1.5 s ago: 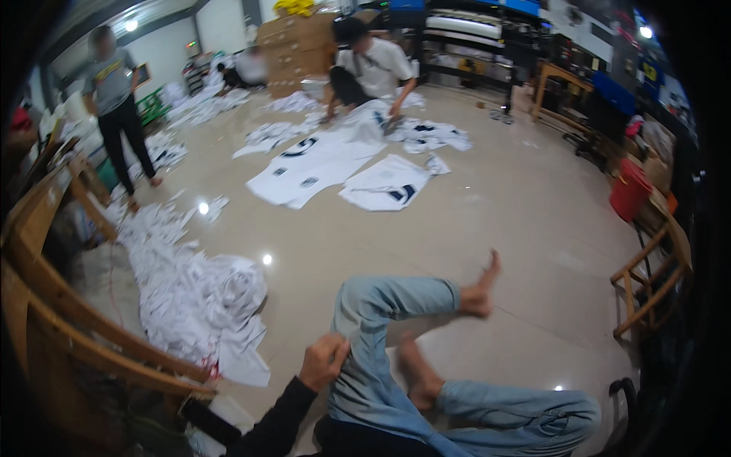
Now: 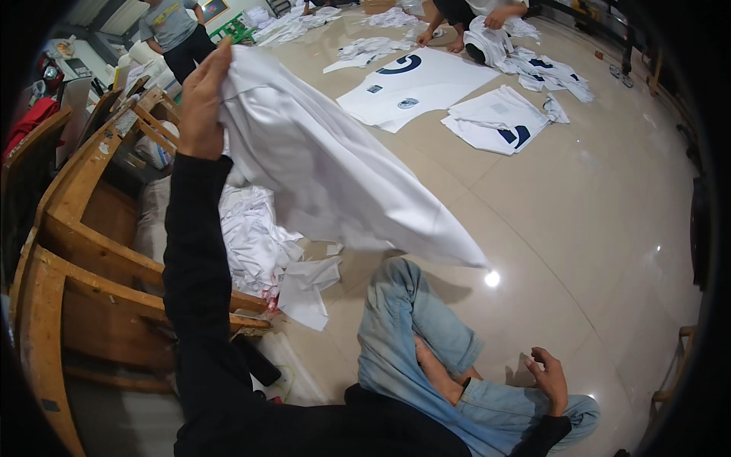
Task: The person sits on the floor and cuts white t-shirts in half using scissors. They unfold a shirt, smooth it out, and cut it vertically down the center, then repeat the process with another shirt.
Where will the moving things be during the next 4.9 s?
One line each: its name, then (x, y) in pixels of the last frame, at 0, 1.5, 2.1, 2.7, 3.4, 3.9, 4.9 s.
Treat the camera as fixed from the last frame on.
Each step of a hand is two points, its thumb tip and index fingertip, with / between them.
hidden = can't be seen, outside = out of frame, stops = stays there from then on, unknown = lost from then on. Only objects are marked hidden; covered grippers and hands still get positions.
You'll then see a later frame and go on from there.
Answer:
white shirt fabric with navy prints: (331, 171) (517, 297) (532, 313) (539, 337) (492, 293) (485, 318) (624, 336)
left hand: (214, 54)/(231, 45) (445, 310)/(455, 267) (465, 393)/(467, 389) (499, 289)/(502, 275) (465, 446)/(483, 420) (451, 388)/(464, 354) (435, 213)/(435, 192)
right hand: (530, 361)/(535, 350) (628, 340)/(629, 328) (557, 317)/(569, 305) (669, 353)/(667, 346) (336, 402)/(324, 370) (439, 421)/(460, 402) unknown

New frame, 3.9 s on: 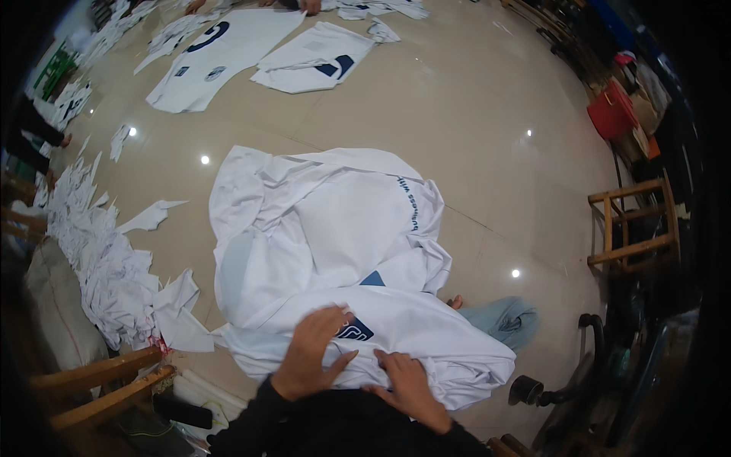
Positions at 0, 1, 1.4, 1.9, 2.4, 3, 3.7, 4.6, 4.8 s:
white shirt fabric with navy prints: (348, 274) (480, 241) (472, 126) (460, 34) (355, 220) (364, 201) (425, 223) (387, 122) (391, 237)
left hand: (357, 357)/(349, 318) (243, 182)/(238, 157) (95, 59)/(102, 36) (51, 64)/(54, 64) (209, 257)/(183, 249) (235, 332)/(250, 325) (374, 294)/(367, 253) (91, 247)/(102, 216) (207, 330)/(218, 290)
right hand: (371, 385)/(380, 358) (648, 193)/(649, 181) (661, 112)/(665, 107) unknown

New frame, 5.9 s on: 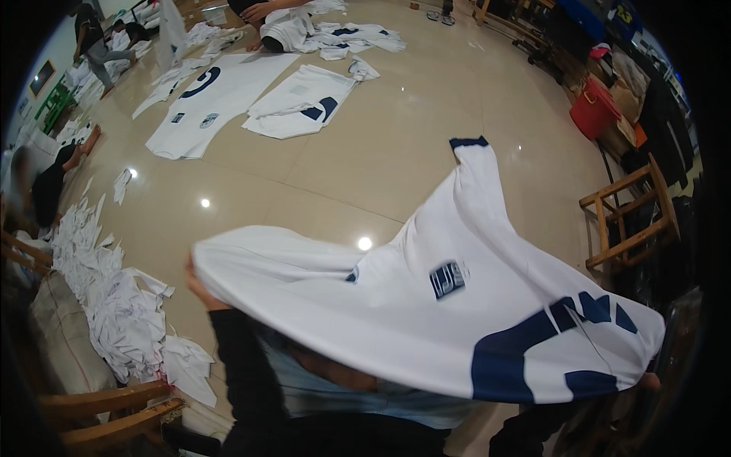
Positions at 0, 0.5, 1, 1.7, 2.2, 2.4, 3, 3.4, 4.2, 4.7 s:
white shirt fabric with navy prints: (440, 308) (390, 212) (460, 38) (438, 189) (451, 197) (451, 199) (451, 194) (448, 203) (457, 224) (459, 226)
left hand: (193, 258)/(208, 241) (131, 116)/(147, 111) unknown
right hand: (599, 295)/(591, 286) (632, 194)/(627, 190) unknown

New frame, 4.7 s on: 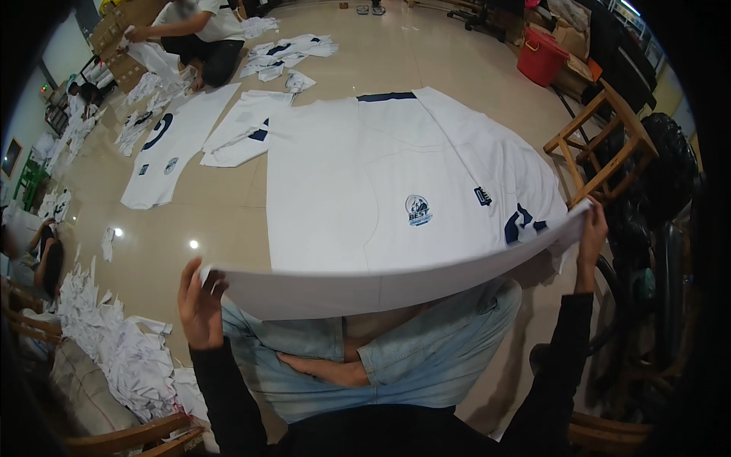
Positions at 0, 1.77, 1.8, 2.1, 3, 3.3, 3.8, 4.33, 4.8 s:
white shirt fabric with navy prints: (394, 206) (369, 211) (369, 208) (370, 207) (367, 205) (383, 183) (382, 184) stops
left hand: (193, 281)/(196, 260) (251, 160)/(248, 162) (251, 155)/(248, 157) (262, 135)/(256, 133) (258, 258)/(262, 275) (291, 259)/(303, 279) (285, 273)/(289, 278) (365, 285)/(359, 261) (338, 275)/(318, 257)
right hand: (586, 206)/(583, 198) (471, 139)/(480, 133) (471, 136)/(480, 130) (463, 124)/(477, 119) (438, 226)/(448, 248) (427, 232)/(434, 252) (430, 242)/(431, 252) (367, 297)/(375, 255) (393, 255)/(402, 240)

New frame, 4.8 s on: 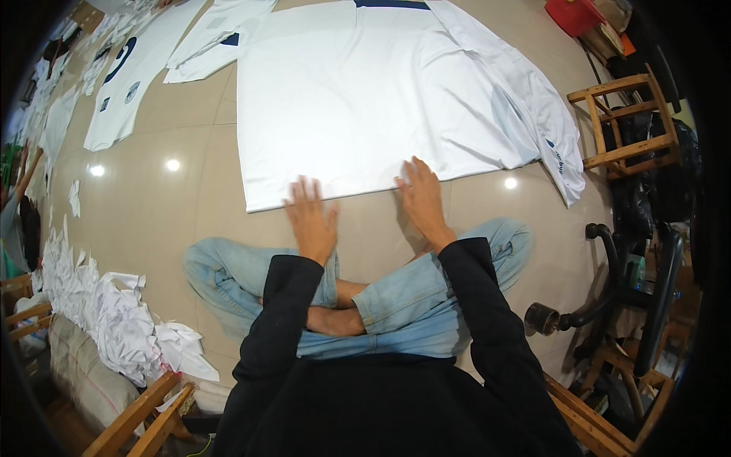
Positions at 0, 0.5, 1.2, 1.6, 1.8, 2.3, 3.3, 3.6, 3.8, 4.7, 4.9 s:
left hand: (329, 204)/(305, 181) (242, 198)/(233, 211) (243, 206)/(236, 212) (263, 145)/(253, 125) (278, 91)/(271, 69) (275, 64)/(257, 50) (315, 196)/(285, 169) (315, 197)/(284, 171) unknown
right hand: (397, 183)/(408, 165) (433, 170)/(432, 185) (434, 178)/(435, 193) (428, 146)/(437, 142) (413, 108)/(425, 96) (430, 68)/(446, 57) (360, 235)/(366, 192) (359, 238)/(364, 195) (357, 237)/(362, 197) (448, 147)/(470, 146) (451, 146)/(472, 145)

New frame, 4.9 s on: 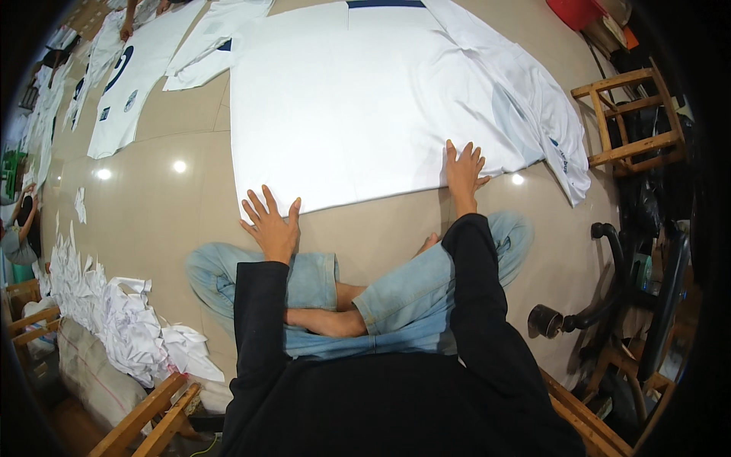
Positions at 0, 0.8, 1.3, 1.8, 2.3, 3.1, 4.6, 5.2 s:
white-handled scissors: hidden hidden hidden hidden hidden hidden (351, 265) (337, 271)
left hand: (298, 203)/(263, 188) (263, 191)/(229, 179) (267, 179)/(234, 160) (269, 194)/(239, 180) (282, 191)/(244, 177) (286, 193)/(257, 176) (340, 258)/(347, 246) (246, 223)/(242, 210)
right hand: (449, 145)/(472, 143) (453, 315)/(467, 302) (444, 399)/(445, 404) (447, 397)/(451, 398) (476, 370)/(480, 374) (486, 341)/(486, 344) (345, 303)/(354, 256) (341, 290)/(339, 257)

